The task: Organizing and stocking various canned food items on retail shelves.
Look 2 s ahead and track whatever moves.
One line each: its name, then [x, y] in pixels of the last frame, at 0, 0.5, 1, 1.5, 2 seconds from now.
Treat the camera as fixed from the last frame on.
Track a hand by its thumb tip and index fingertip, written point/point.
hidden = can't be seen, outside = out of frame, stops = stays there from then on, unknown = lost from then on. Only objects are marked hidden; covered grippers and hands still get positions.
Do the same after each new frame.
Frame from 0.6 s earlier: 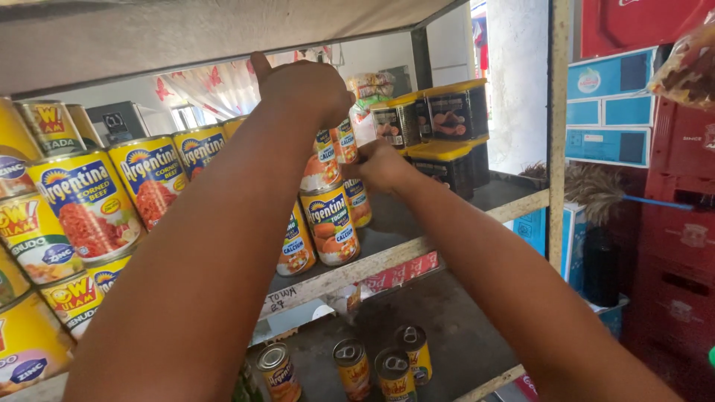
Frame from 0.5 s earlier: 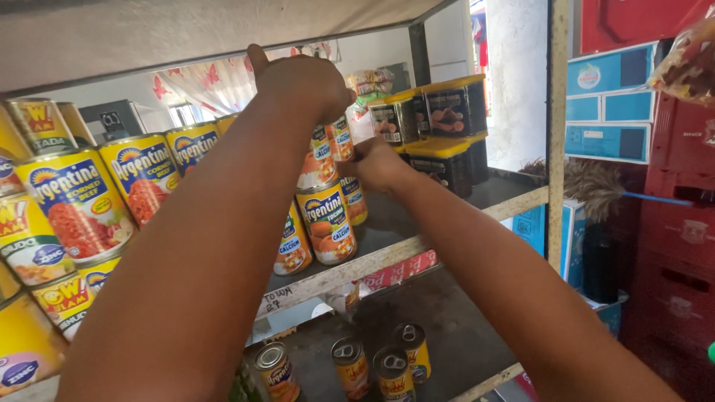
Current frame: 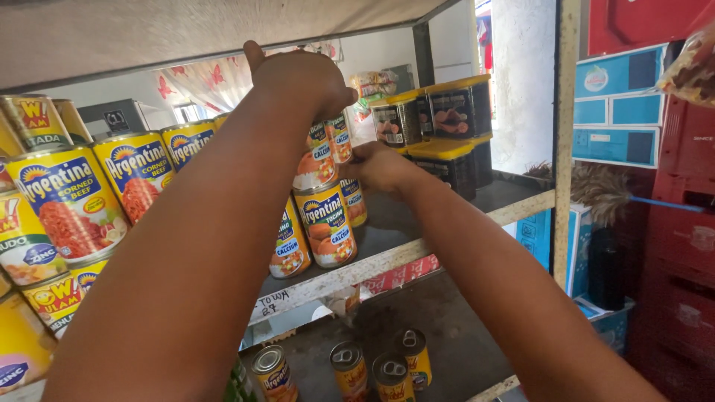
left hand: [350, 94]/[323, 91] [337, 82]/[327, 82] [343, 306]/[340, 288] outside/[277, 367] [291, 373]/[288, 352]
right hand: [335, 171]/[335, 168] [341, 160]/[357, 129] [442, 275]/[445, 244] outside outside/[315, 384]

